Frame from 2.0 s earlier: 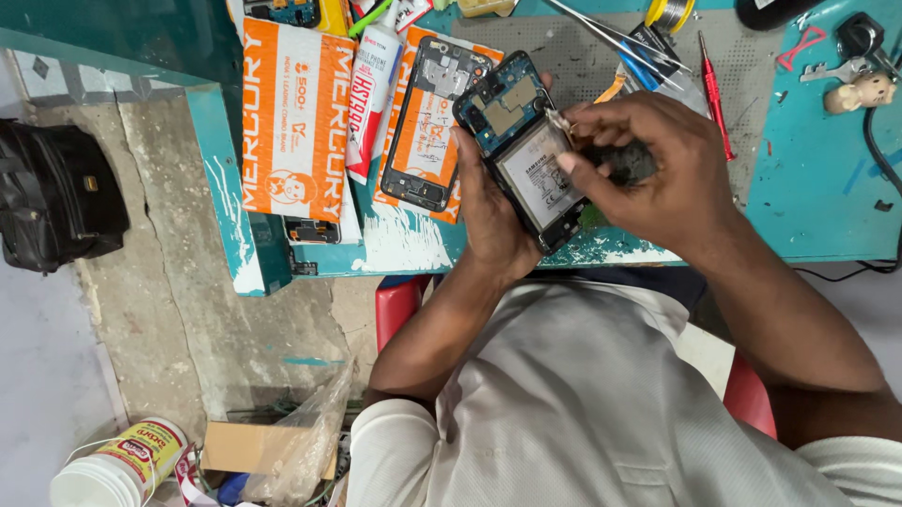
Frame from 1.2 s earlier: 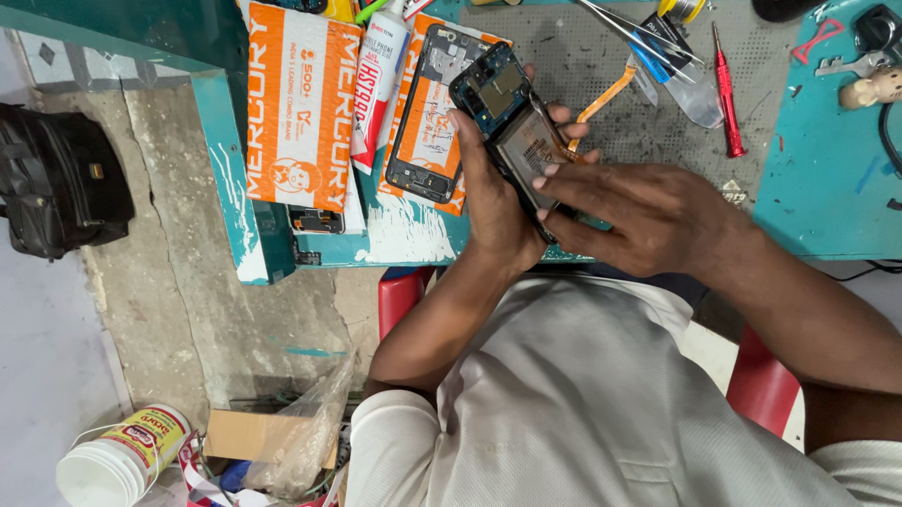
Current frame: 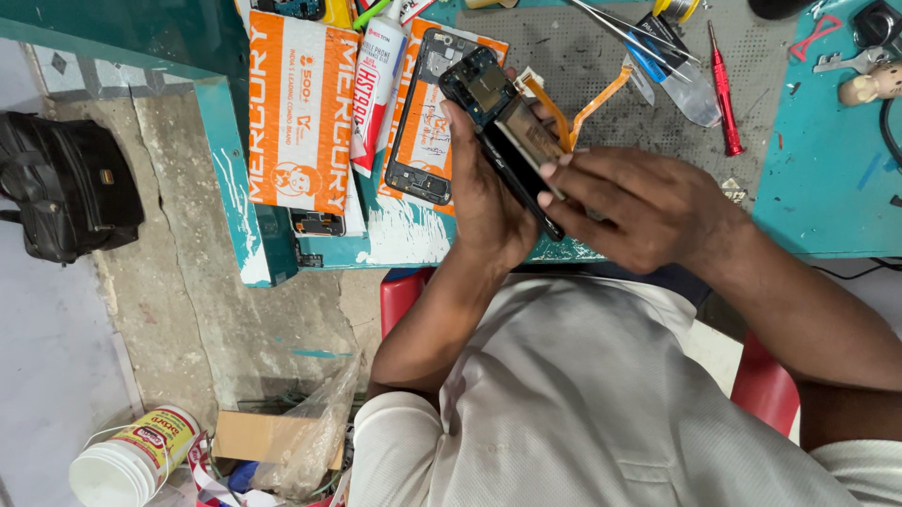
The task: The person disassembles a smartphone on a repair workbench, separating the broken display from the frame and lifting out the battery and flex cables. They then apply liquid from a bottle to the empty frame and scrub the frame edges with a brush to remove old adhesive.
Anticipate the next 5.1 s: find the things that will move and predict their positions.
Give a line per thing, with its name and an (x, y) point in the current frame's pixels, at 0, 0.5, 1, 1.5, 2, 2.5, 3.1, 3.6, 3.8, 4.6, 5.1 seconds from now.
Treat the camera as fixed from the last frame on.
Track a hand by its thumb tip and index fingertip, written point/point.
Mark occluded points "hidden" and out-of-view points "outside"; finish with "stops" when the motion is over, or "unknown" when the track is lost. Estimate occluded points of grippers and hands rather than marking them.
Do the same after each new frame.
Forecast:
black phone frame with blue circuit board: (500, 138) (506, 137) (453, 151) (416, 171) (425, 168) (428, 154) (463, 133) (510, 130) (509, 133) (517, 130) (518, 129)
white battery with attached orange flex cable: (536, 144) (611, 90) (789, 43) (580, 126) (565, 122) (565, 122) (581, 87) stops
left hand: (437, 108)/(512, 78) (423, 120)/(519, 66) (368, 145)/(458, 81) (327, 170)/(410, 99) (333, 167)/(422, 95) (334, 151)/(425, 76) (356, 128)/(477, 56) (410, 118)/(535, 66) (413, 118)/(540, 65) (416, 114)/(546, 45) (416, 121)/(562, 55)
right hand: (568, 210)/(548, 193) (653, 107)/(666, 94) (819, 92)/(860, 56) (575, 177)/(570, 166) (616, 127)/(639, 79) (588, 188)/(628, 125) (599, 139)/(622, 108) (560, 222)/(552, 197) (577, 227)/(587, 194) (546, 260)/(569, 241) (552, 247)/(560, 240)

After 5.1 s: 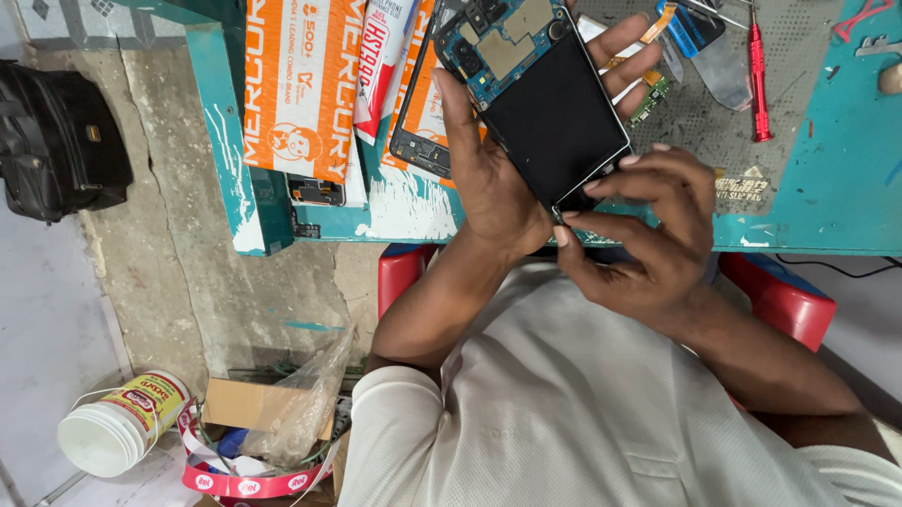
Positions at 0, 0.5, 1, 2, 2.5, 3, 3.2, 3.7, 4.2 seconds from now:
black phone frame with blue circuit board: (536, 96) (531, 96) (536, 99) (556, 104) (560, 120) (486, 170) (482, 157) (536, 138) (546, 132)
left hand: (425, 80)/(590, 13) (409, 111)/(594, 20) (410, 86)/(595, 18) (444, 85)/(603, 36) (468, 109)/(577, 39) (435, 190)/(423, 81) (429, 177)/(403, 89) (517, 138)/(432, 72) (541, 131)/(464, 74)
right hand: (562, 227)/(572, 220) (563, 216)/(679, 98) (581, 238)/(691, 96) (599, 220)/(667, 132) (569, 230)/(652, 133) (751, 168)/(772, 143) (900, 116)/outside (670, 75)/(683, 66) (676, 56)/(684, 45)

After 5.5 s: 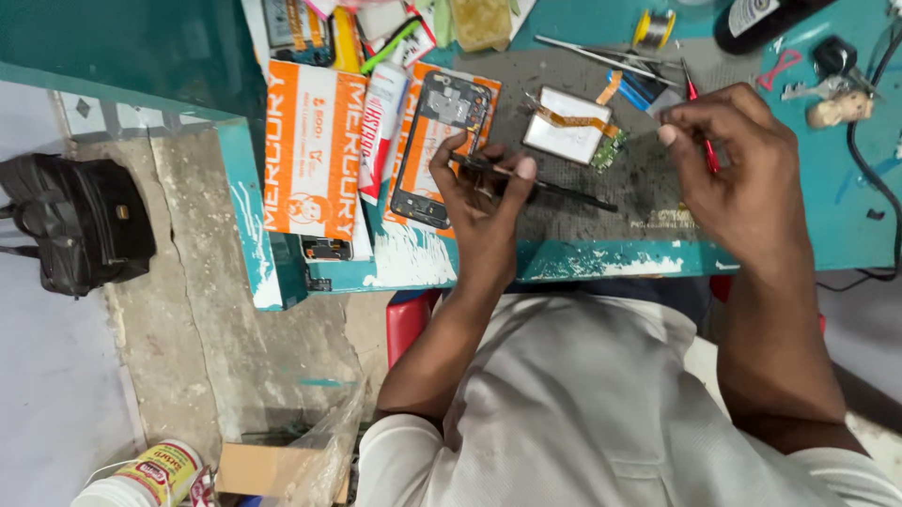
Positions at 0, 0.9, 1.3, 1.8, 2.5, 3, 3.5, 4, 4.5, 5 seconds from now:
black phone frame with blue circuit board: (536, 183) (535, 172) (529, 170) (534, 180) (536, 158) (538, 161) (539, 158) (548, 154) (541, 181) (549, 188)
phone display with tan SANGAM backing: hidden hidden hidden (527, 184) (533, 180) (533, 189) (532, 188) (539, 187) (528, 194) (529, 204)
thin metal pry blade: hidden (602, 206) (600, 201) (605, 202) (598, 205) (604, 218) (595, 193) (599, 157) (663, 134) (725, 111)
left hand: (527, 171)/(466, 136) (529, 156)/(468, 130) (531, 156)/(472, 130) (575, 190)/(455, 115) (599, 205)/(473, 111) (597, 194)/(480, 124) (597, 194)/(483, 120) (604, 204)/(492, 118) (565, 212)/(466, 122) (577, 236)/(492, 110)
right hand: (673, 138)/(676, 122) (584, 211)/(605, 219) (589, 205)/(608, 216) (604, 204)/(611, 192) (581, 196)/(608, 202) (567, 195)/(595, 202) (570, 182)/(591, 182) (587, 160)/(600, 149) (703, 125)/(725, 119) (608, 247)/(621, 151)

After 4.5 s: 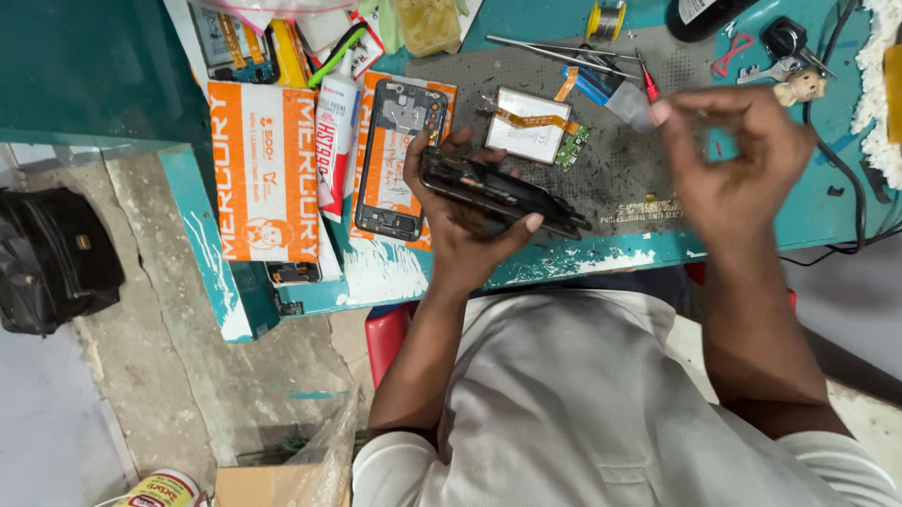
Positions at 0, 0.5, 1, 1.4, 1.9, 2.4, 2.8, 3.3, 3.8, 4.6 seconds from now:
black phone frame with blue circuit board: (507, 187) (515, 196) (563, 139) (606, 115) (640, 105) (614, 127) (612, 127) (628, 125) (604, 138) (561, 173)
phone display with tan SANGAM backing: (493, 206) (487, 227) (502, 207) (488, 206) (294, 172) (269, 171) (276, 172) (275, 181) (268, 200) (268, 200)
thin metal pry blade: (625, 130) (684, 101) stops
left hand: (534, 218)/(425, 133) (547, 243)/(449, 121) (519, 213)/(455, 99) (499, 199)/(498, 113) (306, 142)/(248, 115) (267, 146)/(200, 102) (324, 150)/(254, 119) (322, 158)/(244, 128) (529, 220)/(482, 159) (560, 224)/(522, 157)
right hand: (663, 120)/(684, 113) (580, 250)/(584, 153) (618, 208)/(591, 146) (642, 183)/(626, 112) (668, 183)/(661, 117) (666, 188)/(638, 134) (663, 189)/(636, 135) (679, 188)/(645, 137) (638, 216)/(637, 143) (578, 246)/(606, 152)

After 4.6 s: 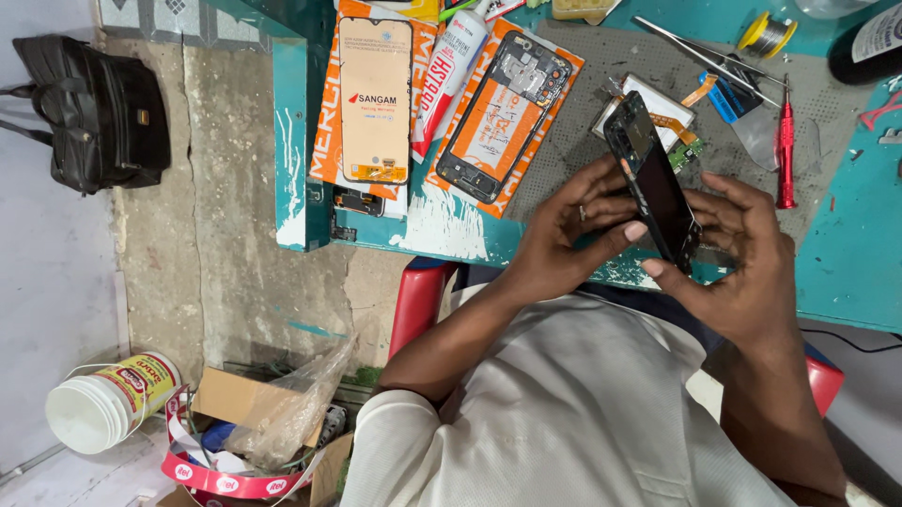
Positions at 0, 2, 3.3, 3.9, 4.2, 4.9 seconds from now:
black phone frame with blue circuit board: (653, 183) (660, 183) (668, 185) (712, 170) (718, 164) (742, 155)
backless Samsung phone with orange ribbons: hidden outside (391, 31) (508, 43) (537, 72) (550, 92)
left hand: (631, 234)/(616, 156) outside outside (489, 33)/outside (535, 101)/outside (552, 120)/outside
right hand: (644, 261)/(709, 175) (659, 259)/(731, 172) (667, 256)/(738, 178) (696, 240)/(785, 182) (701, 239)/(796, 185) (712, 242)/(826, 189)

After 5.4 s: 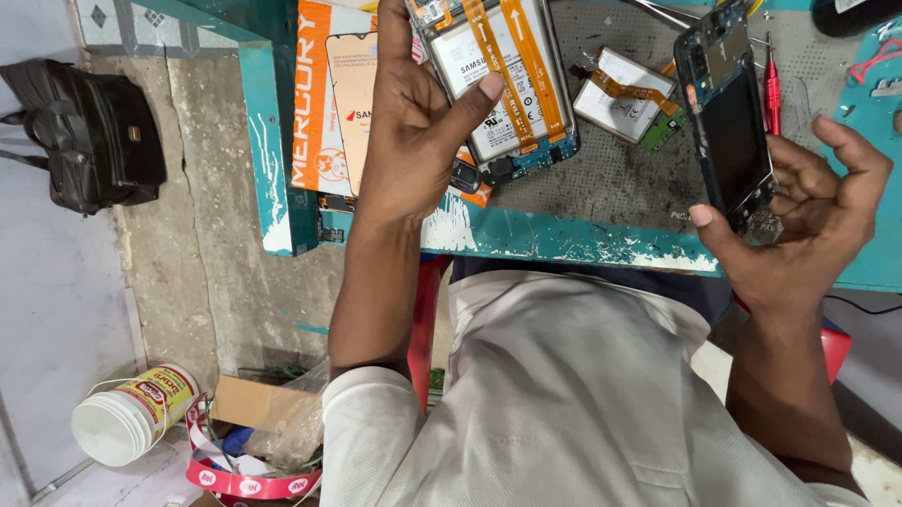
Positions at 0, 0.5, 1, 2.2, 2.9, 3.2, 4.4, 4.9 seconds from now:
black phone frame with blue circuit board: (724, 115) (726, 114) (724, 110) (726, 105) (726, 104) (725, 102) (732, 104) (743, 99)
backless Samsung phone with orange ribbons: (495, 73) (479, 76) (481, 75) (471, 71) (389, 105) (392, 108) hidden hidden
left hand: (504, 82)/outside (490, 83)/outside (476, 76)/outside (427, 53)/(420, 3) (300, 14)/(407, 63) (305, 21)/(406, 72) unknown
right hand: (699, 211)/(816, 144) (677, 198)/(867, 143) (677, 197)/(860, 144) (682, 201)/(846, 147) (680, 195)/(784, 137) (683, 194)/(777, 139) (687, 202)/(796, 146) (695, 195)/(823, 148)

